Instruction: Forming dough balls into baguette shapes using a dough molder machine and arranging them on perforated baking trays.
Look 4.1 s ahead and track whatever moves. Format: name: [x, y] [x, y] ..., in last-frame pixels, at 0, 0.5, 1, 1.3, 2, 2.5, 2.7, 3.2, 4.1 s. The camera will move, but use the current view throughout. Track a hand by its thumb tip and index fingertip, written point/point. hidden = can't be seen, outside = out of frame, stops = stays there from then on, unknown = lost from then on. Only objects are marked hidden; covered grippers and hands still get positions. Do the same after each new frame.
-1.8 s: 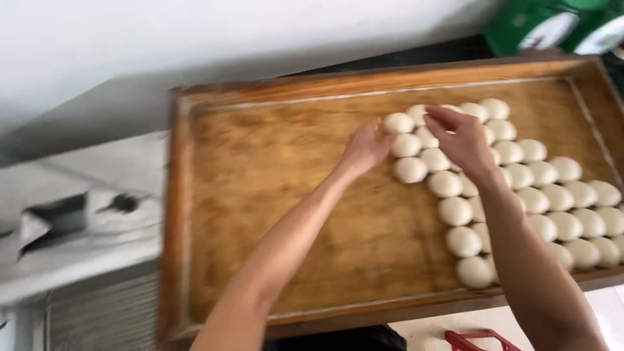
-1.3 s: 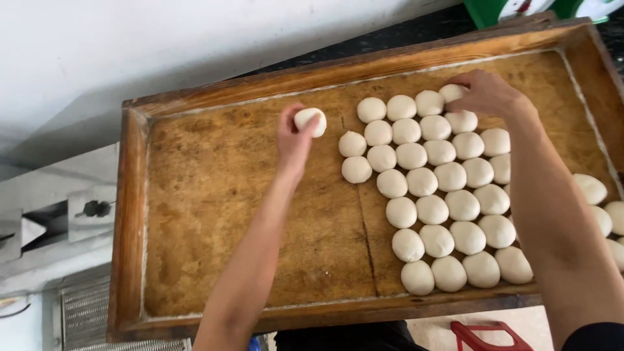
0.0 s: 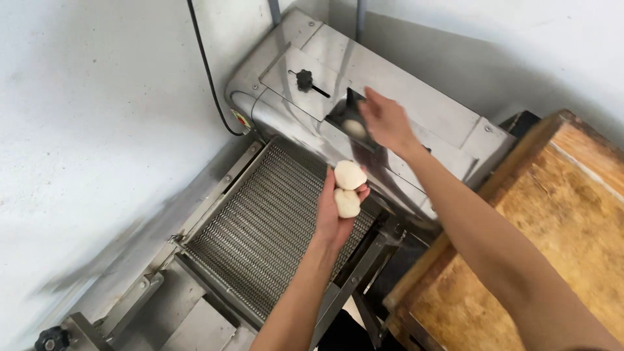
dough ball: [346, 203] [362, 176] [356, 114] [349, 143] hidden hidden hidden hidden hidden
dough ball: [349, 175] [349, 116] hidden hidden hidden hidden hidden hidden hidden
left hand: [331, 167]/[355, 163] [324, 156]/[360, 146] [315, 163]/[344, 144] [267, 228]/[302, 201] outside outside outside outside outside
right hand: [359, 114]/[362, 107] [352, 119]/[358, 104] [356, 120]/[362, 106] [471, 140]/[472, 121] outside outside outside outside outside

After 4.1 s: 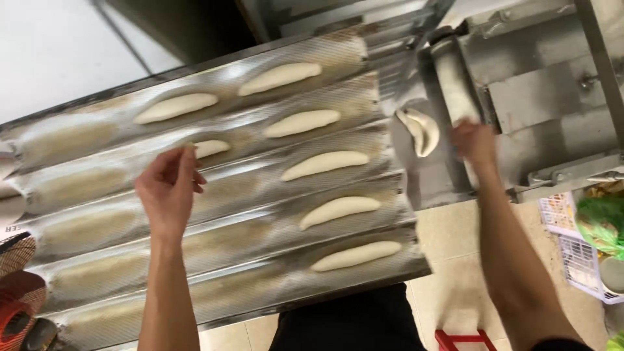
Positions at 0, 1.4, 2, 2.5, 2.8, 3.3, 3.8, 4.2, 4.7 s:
shaped dough log: [203, 149] [191, 158] stops
shaped dough log: hidden [219, 191] [206, 200] stops
shaped dough log: hidden hidden [429, 130] [364, 176] [251, 236] [222, 244] [215, 249] stops
shaped dough log: hidden hidden hidden hidden hidden hidden hidden [437, 105] [282, 275]
left hand: [192, 152]/[196, 149] [185, 195]/[171, 190] [299, 176]/[292, 166] [326, 182]/[329, 155] [219, 240]/[229, 230] [193, 249]/[175, 245] [269, 216]/[262, 210] [341, 203]/[334, 183] [236, 303]/[251, 281]
right hand: [454, 125]/[454, 128] [289, 173]/[282, 153] [426, 140]/[435, 129] [400, 202]/[378, 171] [257, 260]/[245, 236] [403, 128]/[400, 118] [433, 122]/[435, 115] [442, 131]/[442, 112] [281, 307]/[273, 283]

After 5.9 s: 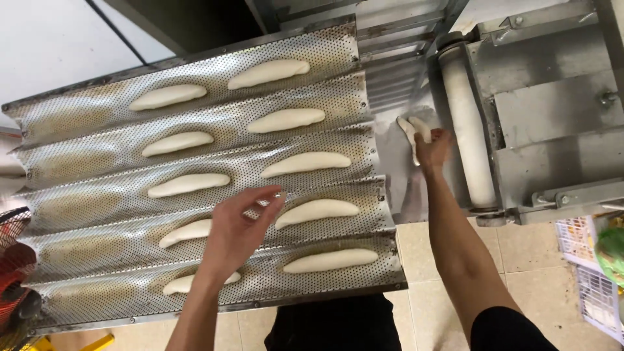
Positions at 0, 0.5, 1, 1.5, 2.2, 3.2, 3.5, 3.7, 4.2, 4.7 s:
shaped dough log: [421, 132] [341, 96] [49, 126] [48, 120] [48, 120] [48, 120] [48, 120] [48, 120] [48, 120] hidden
shaped dough log: hidden hidden hidden hidden [410, 133] outside outside [12, 178] outside hidden
left hand: [280, 204]/[279, 187] [303, 123]/[301, 97] [30, 125]/[45, 123] outside [294, 172]/[298, 163] [38, 157]/[53, 159] [45, 158]/[47, 164] [46, 159]/[42, 167] [165, 230]/[175, 210] outside
right hand: [418, 135]/[436, 131] [360, 113]/[352, 88] [57, 136]/[55, 116] [195, 72]/[190, 51] [415, 133]/[415, 130] [56, 180]/[53, 163] [77, 173]/[67, 162] [68, 173]/[61, 154] [516, 262]/[516, 247] outside

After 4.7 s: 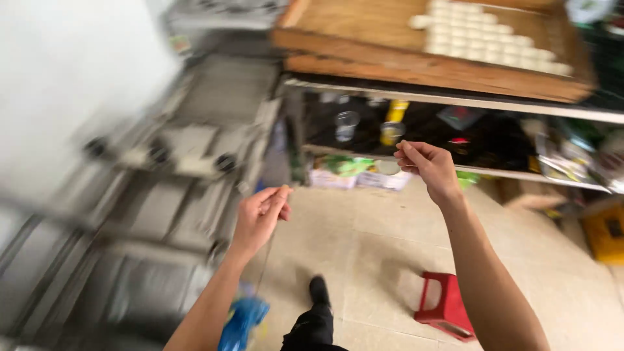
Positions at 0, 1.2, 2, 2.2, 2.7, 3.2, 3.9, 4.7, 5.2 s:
dough ball: [419, 21] outside outside outside outside outside outside hidden hidden
dough ball: hidden [513, 45] outside outside outside hidden hidden hidden hidden
dough ball: hidden outside outside outside [238, 20] outside hidden hidden hidden
dough ball: hidden [447, 9] [447, 9] [447, 9] [447, 9] [447, 9] [447, 9] [447, 9] outside
left hand: [284, 193]/[291, 193] [414, 23]/[405, 16] outside outside [228, 8]/[238, 13] [224, 5]/[236, 3] [219, 7]/[230, 8] outside/[420, 1] outside
right hand: [408, 143]/[399, 146] [507, 51]/[511, 39] unknown

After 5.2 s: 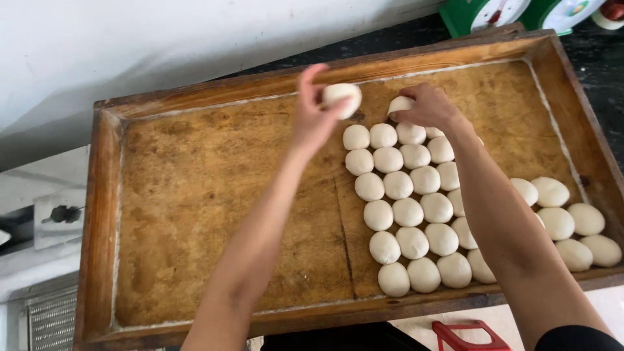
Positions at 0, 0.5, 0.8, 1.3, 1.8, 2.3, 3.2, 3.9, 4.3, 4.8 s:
dough ball: [341, 99] [210, 171] [102, 231] [19, 317] [33, 268] outside hidden hidden hidden hidden
dough ball: [402, 107] [432, 74] [205, 123] [10, 235] hidden hidden hidden hidden hidden hidden
dough ball: [356, 137] [355, 141] [124, 194] [13, 291] outside hidden hidden hidden hidden hidden
left hand: [352, 100]/[337, 81] [355, 149]/[354, 134] [127, 208]/[92, 182] outside/[12, 281] outside/[22, 247] outside outside outside outside outside
right hand: [394, 116]/[400, 93] [438, 67]/[420, 62] [191, 117]/[179, 115] outside outside outside outside outside outside outside

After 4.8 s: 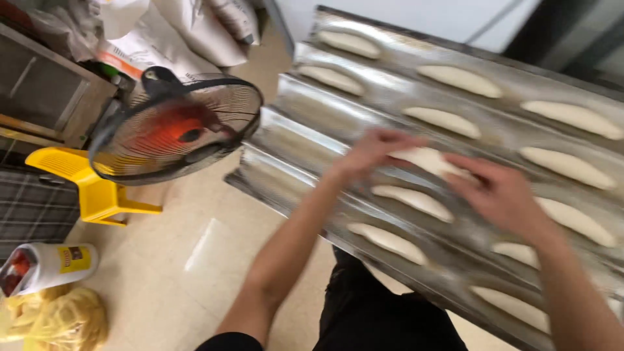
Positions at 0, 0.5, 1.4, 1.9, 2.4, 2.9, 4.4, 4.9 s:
shaped dough log: [429, 161] [319, 112] stops
shaped dough log: hidden hidden outside outside [294, 143] [300, 145] stops
shaped dough log: hidden hidden hidden hidden hidden hidden [368, 209] [271, 202]
left hand: [419, 142]/[422, 147] [299, 91]/[288, 88] [576, 219]/[576, 209] [587, 181]/[588, 171] [287, 129]/[287, 129] [300, 124]/[295, 113] [320, 154]/[364, 194] [240, 178]/[267, 184]
right hand: [454, 184]/[452, 156] [387, 126]/[388, 112] [620, 262]/outside outside [303, 159]/[306, 142] outside [392, 234]/[393, 205] [278, 222]/[283, 197]

